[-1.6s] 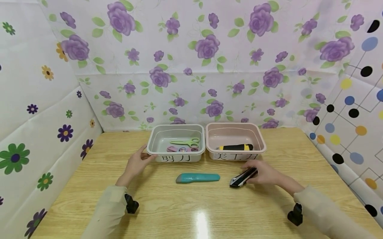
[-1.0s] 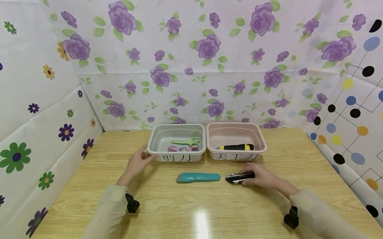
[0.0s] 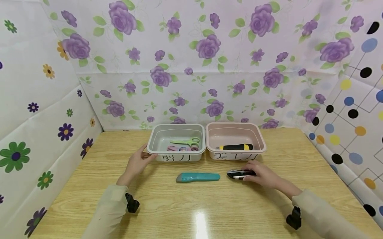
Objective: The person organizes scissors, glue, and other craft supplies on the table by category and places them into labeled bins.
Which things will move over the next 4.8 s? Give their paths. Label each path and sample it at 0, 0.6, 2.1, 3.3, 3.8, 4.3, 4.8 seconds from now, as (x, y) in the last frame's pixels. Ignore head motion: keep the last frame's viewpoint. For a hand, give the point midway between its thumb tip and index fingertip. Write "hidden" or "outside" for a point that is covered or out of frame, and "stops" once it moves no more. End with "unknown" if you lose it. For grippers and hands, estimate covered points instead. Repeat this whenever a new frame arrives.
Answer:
black and silver utility knife: (242, 174) (240, 166) (237, 144) (233, 138) (232, 139) stops
right hand: (238, 173) (237, 166) (234, 145) (229, 140) (228, 140) (226, 140) (224, 140)

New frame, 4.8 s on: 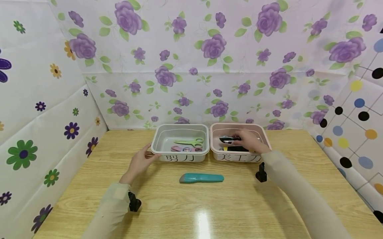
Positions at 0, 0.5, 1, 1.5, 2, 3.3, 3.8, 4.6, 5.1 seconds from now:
right hand: (228, 140) (227, 142) (228, 141) (228, 138) (222, 148) (203, 176) stops

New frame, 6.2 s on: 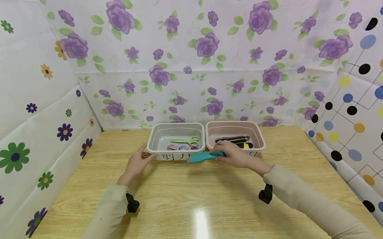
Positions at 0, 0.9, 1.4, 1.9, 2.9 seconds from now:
teal utility knife: (208, 156) (223, 141) (229, 137) (232, 138) (230, 140)
right hand: (210, 155) (224, 141) (230, 137) (233, 138) (231, 140)

